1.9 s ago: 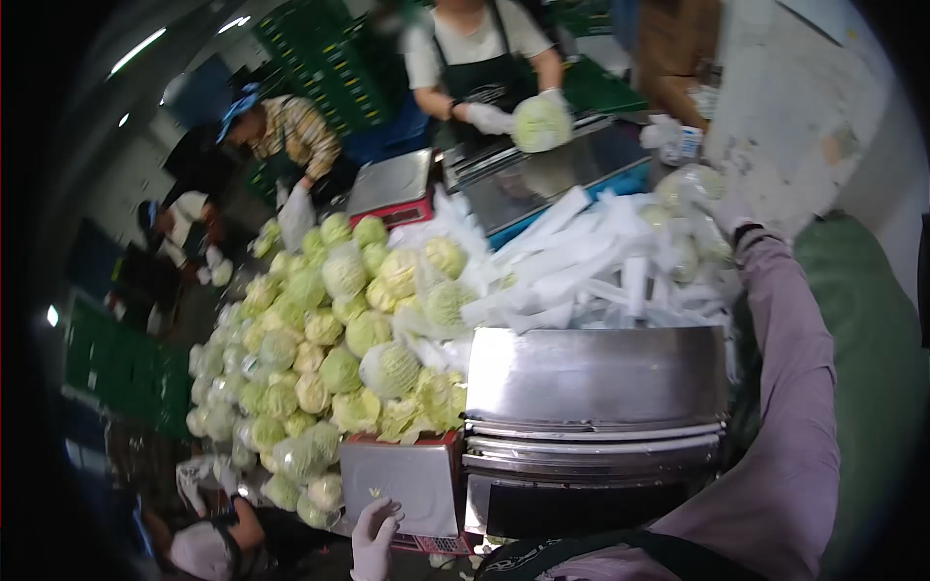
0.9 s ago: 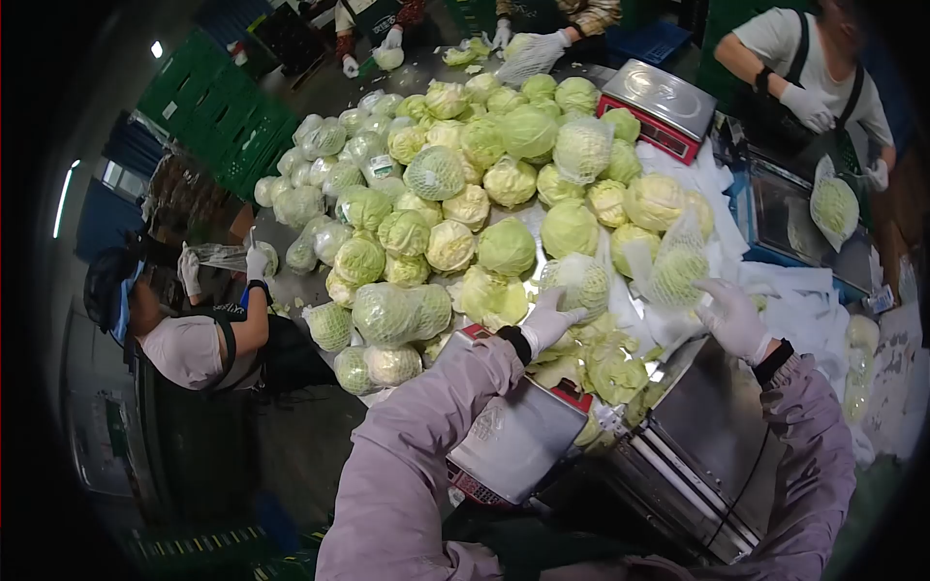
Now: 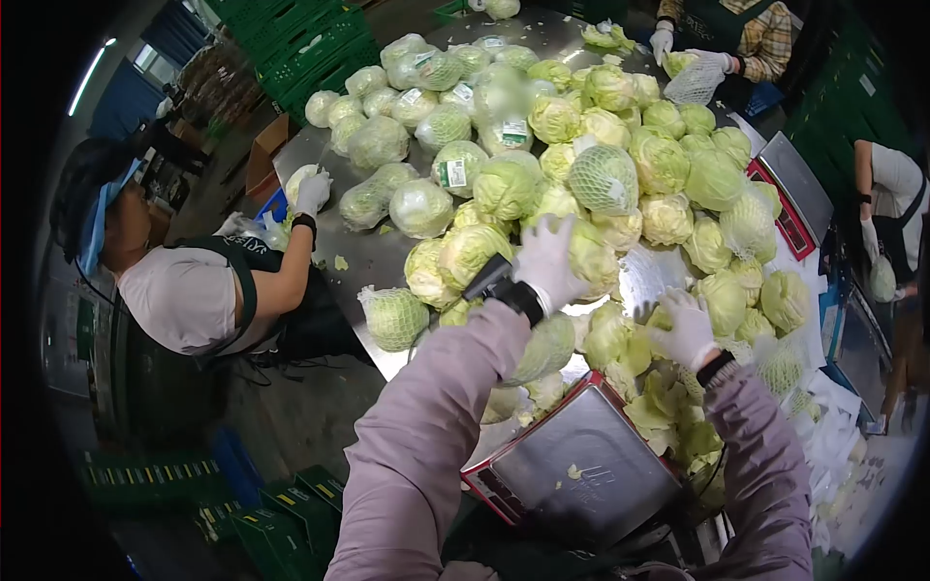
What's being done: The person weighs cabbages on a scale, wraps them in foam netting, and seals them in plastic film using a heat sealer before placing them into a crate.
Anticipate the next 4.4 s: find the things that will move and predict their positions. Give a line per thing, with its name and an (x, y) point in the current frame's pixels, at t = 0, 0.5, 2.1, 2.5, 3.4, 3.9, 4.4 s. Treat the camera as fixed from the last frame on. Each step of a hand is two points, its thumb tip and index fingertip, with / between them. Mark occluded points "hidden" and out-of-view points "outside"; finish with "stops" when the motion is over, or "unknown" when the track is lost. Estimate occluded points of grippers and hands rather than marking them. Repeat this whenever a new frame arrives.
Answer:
small green cabbage: (666, 322) (631, 457) (618, 509) (618, 509) (618, 509) (618, 509) (572, 579)
small green cabbage: (506, 187) (510, 176) (584, 473) stops
white foam net sleeve: hidden hidden hidden (838, 469) outside (612, 519) (559, 556)
left hand: (586, 286)/(575, 220) (527, 191)/(485, 133) (548, 542)/(510, 516) outside/(478, 568) outside (567, 542)/(569, 535) (568, 568)/(596, 551)
right hand: (649, 337)/(658, 299) (663, 462)/(649, 421) (798, 455)/(802, 448) unknown

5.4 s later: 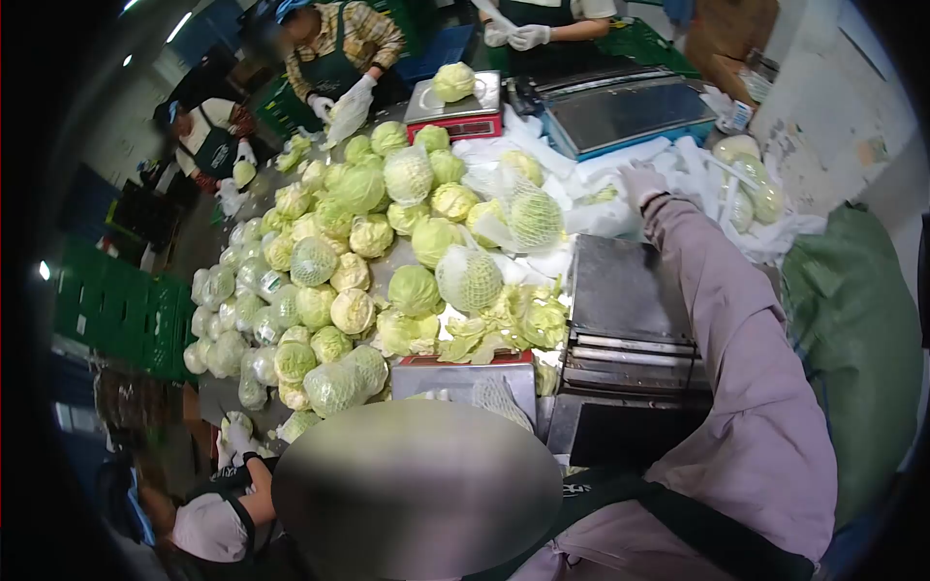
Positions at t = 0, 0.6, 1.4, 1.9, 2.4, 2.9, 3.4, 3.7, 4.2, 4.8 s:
small green cabbage: (498, 404) (504, 425) (499, 426) (499, 426) (499, 426) (499, 426) (495, 411) (624, 261) (700, 258) (700, 261)
small green cabbage: (425, 418) (425, 418) (425, 418) (428, 418) (441, 523) (543, 496) (718, 418) (731, 310) (706, 322) (706, 322)
white foam net sleeve: (496, 398) (504, 418) (495, 433) (495, 433) (495, 433) (495, 433) (493, 416) (624, 266) (701, 261) (700, 264)
white foam net sleeve: hidden (710, 380) (557, 524) (436, 419) (445, 518) (542, 488) (717, 411) (727, 316) (707, 322) (707, 322)
left hand: (486, 423)/(439, 394) (498, 454)/(484, 429) (460, 498)/(478, 486) (424, 433)/(422, 421) (403, 507)/(432, 491) (448, 458)/(437, 434) (492, 419)/(478, 396) (634, 291)/(607, 239) (717, 271)/(695, 239) (718, 277)/(691, 235)
right hand: (625, 183)/(619, 167) (673, 281)/(658, 269) (521, 506)/(503, 509) (415, 405)/(425, 387) (443, 509)/(462, 493) (574, 482)/(530, 469) (749, 415)/(729, 387) (753, 302)/(732, 307) (742, 260)/(740, 277) (710, 222)/(704, 234)

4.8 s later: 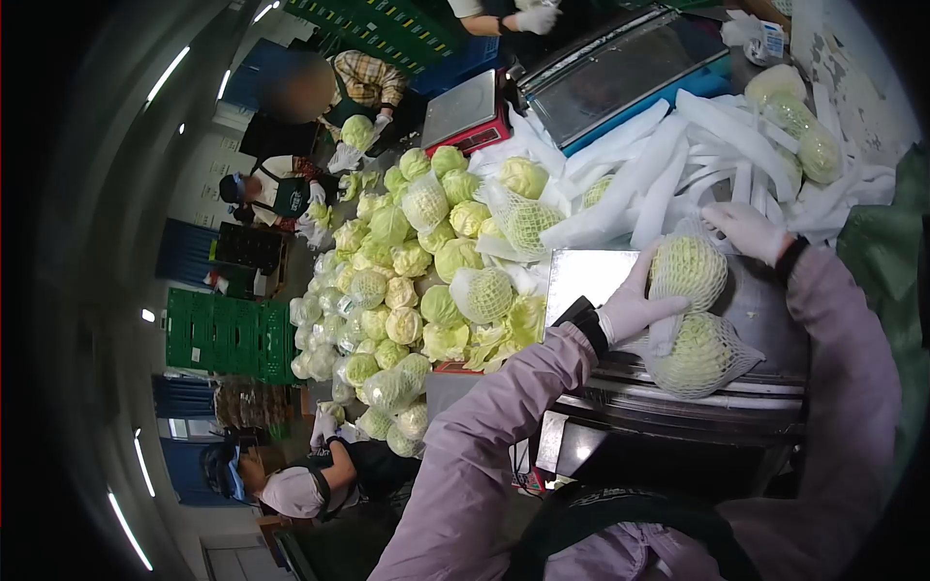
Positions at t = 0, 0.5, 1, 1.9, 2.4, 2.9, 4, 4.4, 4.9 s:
small green cabbage: (687, 272) (680, 273) (683, 274) (679, 280) (683, 281) (677, 300) (583, 505) (591, 486) (622, 467)
small green cabbage: (693, 353) (693, 353) (693, 353) (688, 352) (687, 355) (690, 361) (588, 549) (592, 527) (620, 511)
white foam net sleeve: (684, 276) (676, 277) (677, 276) (676, 284) (681, 286) (674, 301) (584, 497) (594, 477) (624, 462)
white foam net sleeve: (697, 353) (697, 353) (697, 353) (682, 354) (680, 358) (687, 359) (592, 545) (597, 522) (621, 509)
clear plastic film sheet: hidden hidden hidden (676, 309) (675, 317) (672, 344) (585, 537) (590, 517) (620, 492)
left hand: (686, 304)/(665, 241) (661, 301)/(649, 242) (578, 390)/(610, 397) (620, 316)/(639, 286) (643, 352)/(649, 305) (656, 386)/(676, 335) (518, 504)/(555, 524) (510, 468)/(530, 485) (570, 485)/(577, 495)
right hand: (705, 214)/(707, 227) (705, 295)/(718, 259) (755, 418)/(732, 415) (726, 298)/(711, 245) (709, 338)/(716, 272) (714, 346)/(702, 294) (669, 522)/(661, 520) (715, 492)/(708, 492) (692, 526)/(696, 532)

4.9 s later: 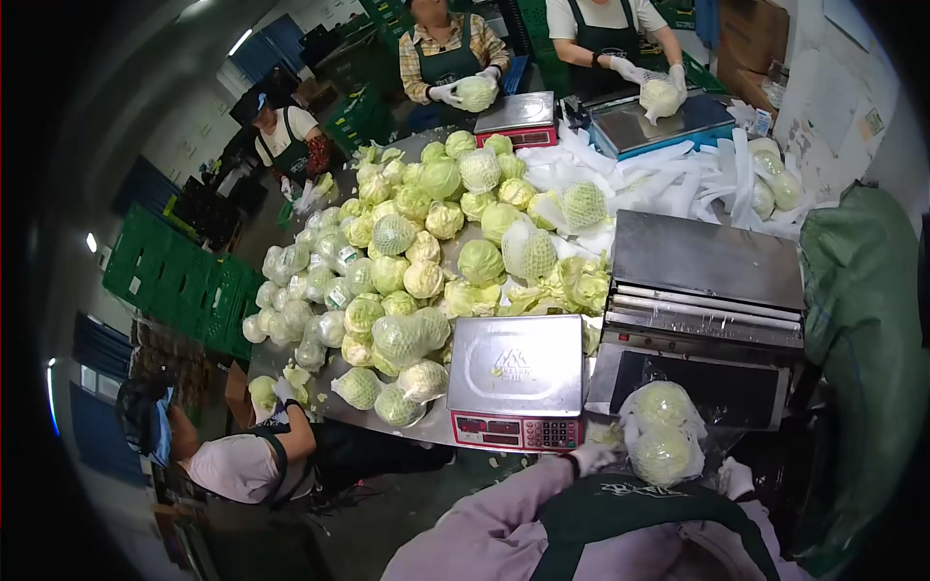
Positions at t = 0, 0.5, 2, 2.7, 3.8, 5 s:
small green cabbage: (661, 408) (685, 410) (688, 463) (767, 203) (760, 164) (760, 164)
small green cabbage: (663, 455) (684, 471) (740, 477) (794, 244) (779, 191) (779, 191)
pale cabbage in foam net: (529, 251) (529, 251) (529, 251) (529, 251) (524, 251) (525, 374)
white foam net sleeve: (658, 408) (682, 410) (690, 463) (767, 202) hidden (760, 164)
white foam net sleeve: (663, 455) (683, 470) (741, 477) (795, 242) hidden (779, 191)
clear plastic film sheet: (664, 431) (713, 431) (711, 468) (780, 223) (769, 177) (769, 177)
left hand: (606, 440)/(612, 451) (696, 413)/(711, 418) (696, 503)/(715, 392) (711, 321)/(699, 271) (515, 239)/(512, 257) (515, 392)/(493, 356)
right hand: (728, 462)/(733, 466) (808, 419)/(796, 434) (695, 429)/(673, 445) (788, 202)/(782, 195) (688, 167)/(680, 158) (547, 373)/(542, 337)

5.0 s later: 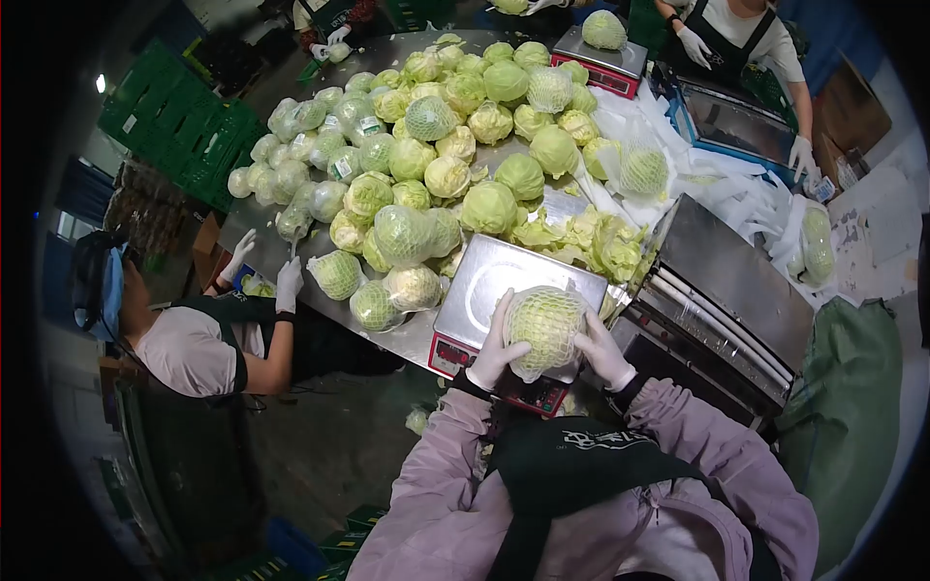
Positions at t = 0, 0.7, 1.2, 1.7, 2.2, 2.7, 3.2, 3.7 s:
pale cabbage in foam net: (545, 328) (526, 341) (522, 354) (525, 338) (627, 319) (771, 298) (771, 277) (771, 277)
left hand: (531, 346)/(513, 294) (434, 309)/(426, 286) (518, 332)/(513, 308) (485, 300)/(490, 292) (608, 287)/(630, 296) (784, 280)/(758, 280) (693, 312)/(716, 318) (792, 253)/(790, 254)
right hand: (569, 336)/(574, 294) (589, 324)/(587, 307) (528, 327)/(529, 315) (564, 315)/(575, 297) (663, 320)/(653, 298) (796, 300)/(780, 293) (776, 372)/(769, 364) (850, 344)/(845, 339)

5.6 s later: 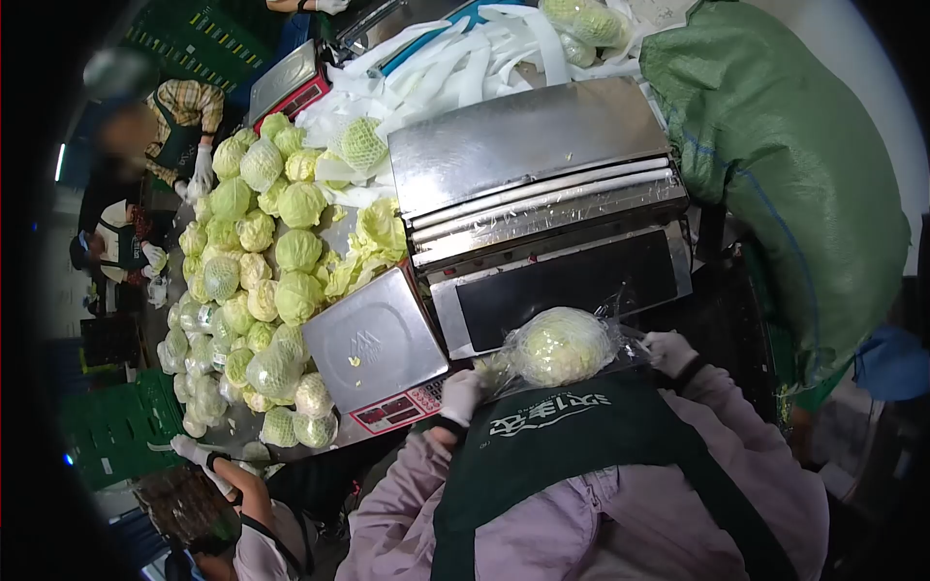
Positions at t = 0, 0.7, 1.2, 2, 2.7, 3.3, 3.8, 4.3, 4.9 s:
pale cabbage in foam net: (561, 347) (614, 415) (610, 412) (520, 105) (483, 60) (483, 60) (483, 60) (483, 60) hidden
green cabbage in loose foam net: (362, 144) (362, 144) (362, 144) (362, 144) (362, 144) (375, 176) (279, 271) (356, 355) (348, 364)
clear plastic film sheet: (564, 349) (623, 403) (611, 405) (522, 105) (483, 60) (483, 60) (483, 60) (483, 60) hidden
left hand: (479, 376)/(483, 380) (621, 363)/(629, 356) (558, 281)/(576, 286) (415, 230)/(418, 207) (301, 308)/(305, 296) (336, 172)/(360, 175) (262, 283)/(270, 251) (326, 342)/(297, 336) (290, 447)/(285, 438)
right hand: (643, 343)/(644, 347) (701, 284)/(675, 283) (545, 412)/(536, 431) (543, 50)/(507, 69) (372, 96)/(373, 84) (347, 163)/(361, 160) (267, 263)/(252, 230) (374, 363)/(360, 325) (380, 334)/(359, 301)

